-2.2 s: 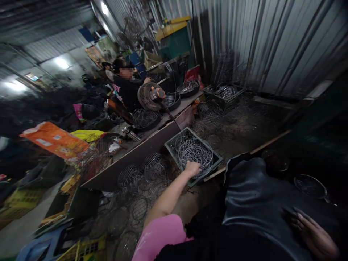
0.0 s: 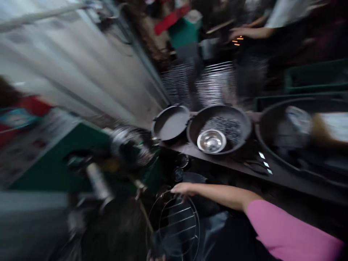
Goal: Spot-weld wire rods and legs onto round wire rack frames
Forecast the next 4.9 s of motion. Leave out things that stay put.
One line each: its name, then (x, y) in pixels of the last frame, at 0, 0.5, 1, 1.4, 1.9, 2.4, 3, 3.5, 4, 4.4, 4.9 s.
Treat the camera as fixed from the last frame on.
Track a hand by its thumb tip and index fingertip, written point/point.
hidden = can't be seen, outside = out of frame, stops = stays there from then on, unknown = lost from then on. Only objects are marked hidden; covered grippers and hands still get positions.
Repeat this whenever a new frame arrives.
round wire rack: (175, 228) (179, 210) (178, 208) (176, 216) (175, 219) (176, 221) (177, 219) (177, 219) (171, 223) (177, 232) (177, 232)
large wire ring: hidden hidden (133, 143) (155, 171) (175, 164) (147, 175) (175, 177) (177, 207) (166, 194) (182, 226) (180, 220)
right hand: (174, 191)/(174, 196) (150, 136)/(151, 130) (113, 132)/(119, 131) (163, 183)/(162, 184) (190, 175)/(186, 178) (164, 165)/(157, 171) (195, 190)/(191, 197) (197, 213)/(188, 227) (144, 164)/(140, 160) (161, 202)/(161, 205) (161, 197)/(162, 196)

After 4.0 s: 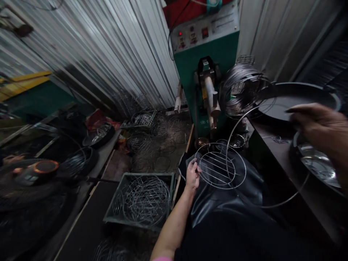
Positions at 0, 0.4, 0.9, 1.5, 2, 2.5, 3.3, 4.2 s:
round wire rack: (219, 167) (215, 175) (215, 174) (219, 168) (219, 170) (223, 167) stops
large wire ring: (268, 155) (221, 177) (221, 172) (220, 164) (220, 164) (223, 161) (218, 163) (220, 162)
left hand: (197, 161)/(196, 159) (185, 167)/(196, 167) (193, 169)/(197, 169) (195, 163)/(198, 163) (197, 156)/(201, 158) (201, 157)/(204, 158) unknown
right hand: (294, 117)/(285, 110) (219, 150)/(216, 151) (220, 148)/(219, 147) (231, 161)/(228, 153) (235, 171)/(230, 170) (241, 166)/(239, 165) (232, 164)/(232, 165) (233, 162)/(233, 164)

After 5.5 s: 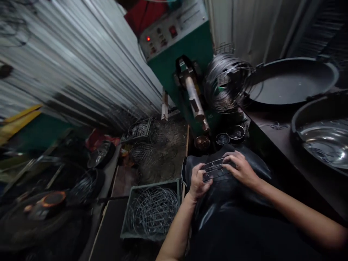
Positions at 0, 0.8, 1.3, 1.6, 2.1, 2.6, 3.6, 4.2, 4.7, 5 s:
round wire rack: (216, 169) (210, 141) (210, 135) (210, 135) (210, 135) (214, 134) (217, 145) (212, 149) stops
large wire ring: (215, 164) (209, 136) (209, 131) (209, 130) (209, 130) (212, 129) (217, 139) (212, 144) stops
left hand: (210, 178)/(206, 175) (203, 148)/(201, 147) (203, 142)/(202, 140) (202, 141)/(201, 139) (202, 139)/(201, 138) (204, 141)/(200, 136) (227, 151)/(221, 147) (216, 153)/(210, 151) (217, 155)/(211, 153) (217, 156)/(211, 153)
right hand: (223, 164)/(224, 164) (216, 136)/(220, 137) (215, 129)/(218, 131) (214, 128)/(218, 129) (214, 127)/(217, 128) (223, 128)/(224, 127) (237, 135)/(233, 135) (231, 144)/(229, 143) (230, 147)/(228, 146) (230, 148)/(228, 146)

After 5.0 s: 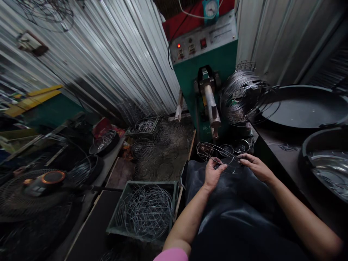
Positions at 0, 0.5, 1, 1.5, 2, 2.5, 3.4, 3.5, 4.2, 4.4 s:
round wire rack: (218, 157) (217, 157) (217, 157) (219, 159) (230, 170) (237, 182) (215, 171) (212, 168) stops
large wire ring: (219, 153) (218, 152) (218, 153) (220, 154) (230, 163) (238, 173) (210, 162) (203, 158) (215, 156) (215, 157)
left hand: (226, 165)/(219, 162) (228, 167)/(222, 164) (232, 172)/(228, 169) (241, 176)/(237, 169) (205, 166)/(203, 158) (207, 169)/(208, 165) (194, 177)/(187, 168) (191, 175)/(184, 168) (194, 175)/(192, 174) (194, 175)/(193, 174)
right hand: (240, 160)/(236, 158) (241, 161)/(237, 160) (242, 165)/(238, 164) (241, 160)/(238, 160) (253, 161)/(249, 162) (255, 162)/(251, 161) (281, 162)/(271, 153) (270, 165)/(261, 156) (249, 174)/(244, 171) (248, 174)/(244, 172)

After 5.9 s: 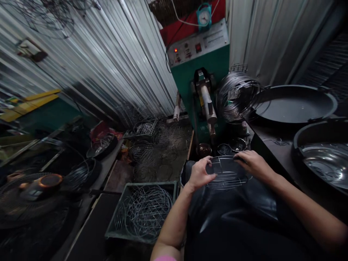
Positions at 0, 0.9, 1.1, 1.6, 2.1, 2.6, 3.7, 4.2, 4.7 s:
round wire rack: (226, 173) (224, 174) (225, 171) (225, 175) (225, 170) (224, 177) (220, 183) (225, 175) (223, 174)
large wire ring: (226, 167) (224, 168) (225, 165) (225, 169) (225, 165) (224, 171) (220, 176) (223, 168) (222, 167)
left hand: (216, 175)/(212, 167) (220, 180)/(213, 160) (218, 176)/(214, 162) (214, 176)/(213, 170) stops
right hand: (236, 158)/(233, 159) (234, 163)/(230, 162) (235, 162)/(229, 161) (236, 164)/(232, 165) (235, 163)/(232, 167) (236, 167)/(232, 169) (230, 168)/(230, 170) (230, 166)/(231, 166) (232, 165)/(229, 163)

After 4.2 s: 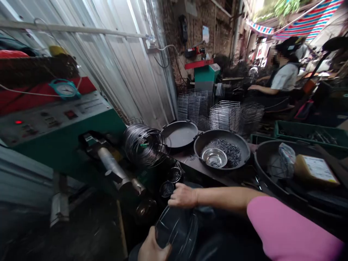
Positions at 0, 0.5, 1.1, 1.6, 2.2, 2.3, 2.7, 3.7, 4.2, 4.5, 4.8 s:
round wire rack: (177, 228) (175, 229) (175, 225) (174, 228) (172, 228) (170, 226) (172, 227) (177, 222) (175, 224) (174, 223) (176, 221)
large wire ring: (171, 221) (169, 223) (171, 218) (170, 220) (166, 222) (163, 221) (164, 221) (170, 215) (168, 216) (166, 213) (168, 212)
right hand: (175, 212)/(175, 211) (175, 210)/(173, 210) (173, 205)/(173, 208) (173, 207)/(173, 210) (170, 208)/(170, 208) (171, 207)/(171, 207) (172, 208)/(171, 208) (188, 199)/(186, 200) (176, 202)/(173, 200) (175, 199)/(173, 199) (177, 199)/(177, 200)

